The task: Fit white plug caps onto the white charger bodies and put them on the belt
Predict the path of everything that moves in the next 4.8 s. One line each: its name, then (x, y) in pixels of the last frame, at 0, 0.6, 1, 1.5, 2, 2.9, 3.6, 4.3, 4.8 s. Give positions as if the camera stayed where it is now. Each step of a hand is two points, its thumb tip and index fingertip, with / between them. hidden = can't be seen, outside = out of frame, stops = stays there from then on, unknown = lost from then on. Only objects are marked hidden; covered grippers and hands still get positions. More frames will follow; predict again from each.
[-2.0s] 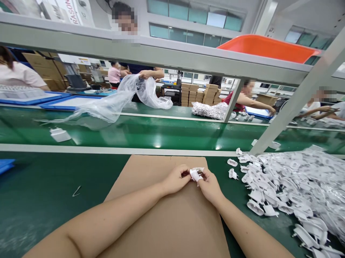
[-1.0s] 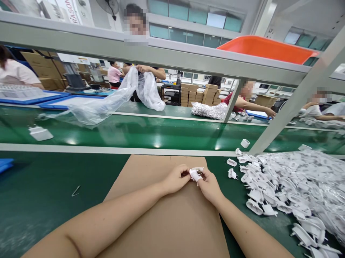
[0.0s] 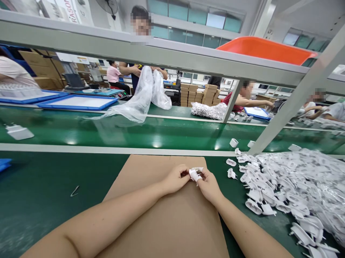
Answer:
white plug cap: (195, 174) (195, 175) (195, 175) (195, 175) (195, 175) (194, 182) (196, 175) (184, 183) (182, 183)
white charger body: (233, 143) (233, 143) (233, 143) (233, 143) (233, 143) (205, 143) (185, 189) (170, 189) (165, 190)
left hand: (191, 175)/(192, 178) (191, 176)/(190, 178) (191, 176)/(191, 178) (190, 176)/(191, 178) (186, 175)/(189, 175) (202, 144)/(200, 139) (191, 190)/(190, 180) (190, 189)/(188, 184) (190, 188)/(187, 185)
right hand: (195, 179)/(192, 173) (196, 180)/(192, 173) (196, 180)/(192, 172) (195, 179)/(192, 173) (194, 179)/(190, 173) (192, 184)/(190, 180) (192, 173)/(195, 169) (190, 179)/(188, 178) (189, 181)/(182, 179)

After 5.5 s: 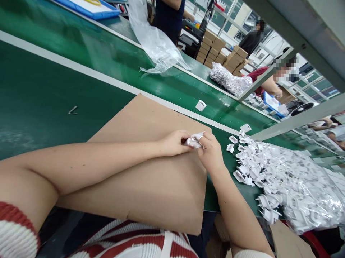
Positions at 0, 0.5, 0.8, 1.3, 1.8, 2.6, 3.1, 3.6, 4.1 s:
white plug cap: (194, 141) (196, 143) (213, 145) (169, 84) (111, 59) stops
white charger body: (190, 143) (192, 144) (226, 155) (173, 88) (152, 82) stops
white plug cap: hidden hidden (235, 150) (225, 144) (218, 137) (207, 138) (205, 140) (194, 140) (193, 139)
white charger body: (201, 105) (201, 105) (201, 105) (201, 105) (191, 100) (194, 140) (192, 141) (189, 140) (189, 140)
left hand: (195, 149)/(191, 147) (195, 148)/(191, 145) (197, 148)/(194, 144) (171, 92)/(162, 79) (187, 106)/(186, 100) (194, 146)/(191, 138) (193, 149)/(194, 141) (193, 148)/(190, 143) (192, 147)/(189, 144)
right hand: (198, 142)/(192, 142) (201, 142)/(193, 141) (199, 141)/(198, 129) (226, 145)/(224, 139) (214, 136)/(213, 130) (204, 136)/(206, 132) (203, 138)/(203, 134) (196, 142)/(191, 139) (196, 141)/(190, 138)

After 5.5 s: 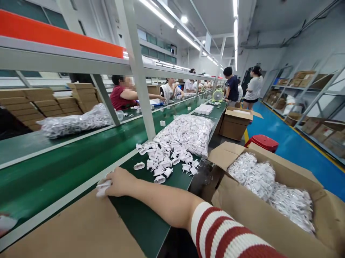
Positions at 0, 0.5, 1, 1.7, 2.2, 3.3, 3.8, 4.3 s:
white plug cap: (102, 188) (76, 199) hidden hidden hidden outside outside hidden
right hand: (104, 195)/(104, 184) (86, 202)/(91, 200) (59, 226)/(51, 217) (43, 251)/outside (54, 241)/(32, 256) (49, 256)/outside outside outside/(22, 224)

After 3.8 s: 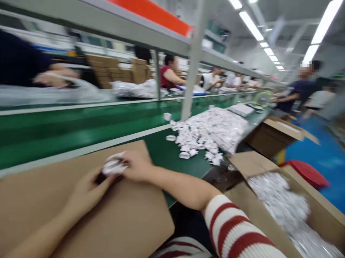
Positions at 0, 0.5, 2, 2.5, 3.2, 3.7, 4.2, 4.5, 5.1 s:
white plug cap: (115, 164) (6, 180) (117, 171) (83, 156) (25, 131) stops
white charger body: hidden (10, 191) (110, 178) (29, 187) outside stops
white plug cap: hidden (169, 138) (169, 138) (169, 133) (129, 160) (134, 147) (132, 153) (127, 156) (132, 152)
white charger body: (168, 116) (168, 116) (168, 116) (168, 116) (168, 116) (115, 125) (115, 166) (118, 166) (123, 165)
right hand: (111, 173)/(107, 166) (107, 167)/(110, 143) (113, 181)/(113, 170) (158, 145)/(166, 137) (127, 164)/(122, 160) (129, 148)/(134, 144) (119, 154)/(122, 144) (116, 160)/(118, 154) (116, 153)/(119, 148)

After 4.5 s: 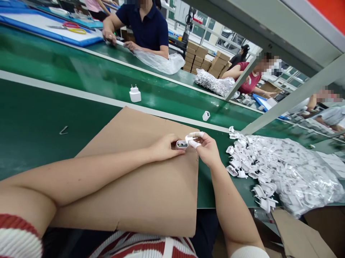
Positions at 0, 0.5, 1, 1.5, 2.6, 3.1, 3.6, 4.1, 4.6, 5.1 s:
white plug cap: (190, 140) (194, 139) (188, 142) (189, 142) (156, 97) (143, 92) (130, 87) stops
white charger body: (182, 144) (185, 145) (185, 144) (186, 144) (156, 101) (144, 97) (131, 93) stops
white plug cap: hidden hidden hidden hidden (220, 144) (201, 141) (200, 143) (188, 147) (183, 139) (187, 137)
white charger body: (206, 115) (206, 115) (206, 115) (206, 115) (206, 115) (191, 122) (174, 129) (173, 142) (176, 143) (176, 144)
left hand: (185, 151)/(183, 146) (184, 151)/(182, 146) (185, 150)/(180, 149) (185, 150)/(180, 148) (165, 103)/(160, 103) unknown
right hand: (188, 141)/(190, 136) (190, 136)/(192, 132) (185, 141)/(184, 140) (187, 142)/(182, 140) (223, 144)/(230, 143) (202, 140)/(201, 141) (198, 148)/(194, 142) (186, 149)/(188, 134) (181, 145)/(185, 134) (186, 135)/(185, 135)

